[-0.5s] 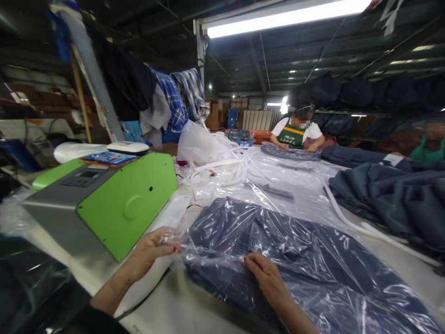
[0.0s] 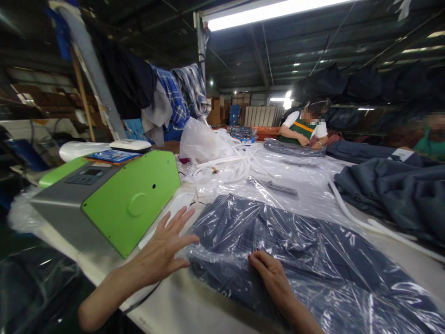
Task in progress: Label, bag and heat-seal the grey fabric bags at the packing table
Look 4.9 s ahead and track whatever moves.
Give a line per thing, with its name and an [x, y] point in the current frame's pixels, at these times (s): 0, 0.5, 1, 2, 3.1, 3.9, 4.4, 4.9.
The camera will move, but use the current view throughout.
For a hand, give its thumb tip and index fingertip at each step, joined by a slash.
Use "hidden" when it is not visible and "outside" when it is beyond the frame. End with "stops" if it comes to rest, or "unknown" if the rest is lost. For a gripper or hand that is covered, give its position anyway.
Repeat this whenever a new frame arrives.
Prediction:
grey fabric bag in clear plastic sleeve: [292, 262] [288, 263] [289, 266] [291, 265] [277, 262] [264, 257] stops
left hand: [182, 260]/[196, 239] [203, 259]/[193, 267] [209, 244]/[199, 258] [202, 233]/[203, 236] [239, 278]/[239, 251] [230, 270]/[242, 254] unknown
right hand: [249, 255]/[250, 268] [251, 255]/[251, 268] [251, 259]/[252, 270] [246, 253]/[247, 260] [267, 254]/[271, 256] [298, 260]/[300, 263] outside [326, 328]/[316, 312]

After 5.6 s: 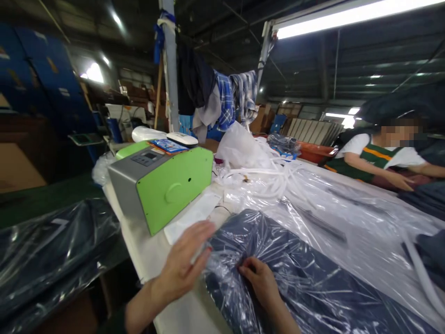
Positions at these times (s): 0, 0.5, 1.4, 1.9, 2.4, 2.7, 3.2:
grey fabric bag in clear plastic sleeve: [289, 278] [291, 279] [306, 324] [303, 322] [303, 322] [303, 322] [322, 328]
left hand: [203, 253]/[213, 234] [199, 239]/[200, 257] [236, 279]/[239, 255] unknown
right hand: [242, 268]/[243, 273] [242, 268]/[245, 274] [238, 267]/[238, 265] unknown

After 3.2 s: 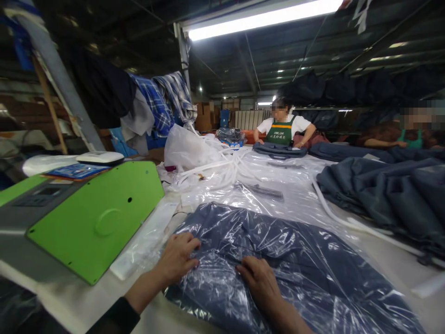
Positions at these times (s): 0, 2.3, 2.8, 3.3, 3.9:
grey fabric bag in clear plastic sleeve: [271, 269] [248, 260] [242, 270] [261, 263] [258, 257]

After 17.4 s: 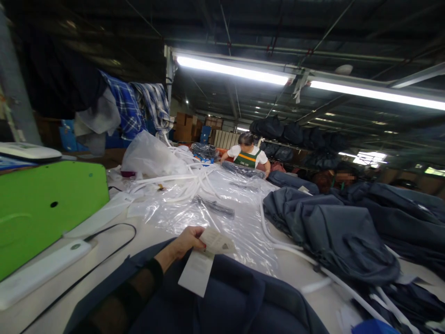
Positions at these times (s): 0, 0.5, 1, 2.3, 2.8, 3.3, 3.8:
bunch of paper hang tags: [204, 259] [195, 271] [209, 250] [196, 272] [195, 276] [196, 277] [189, 268]
left hand: [209, 247]/[210, 242] [193, 256]/[195, 257] [201, 252]/[205, 245] [197, 261]/[192, 250] [196, 264]/[198, 258] [198, 267]/[199, 260] [186, 267]/[194, 254]

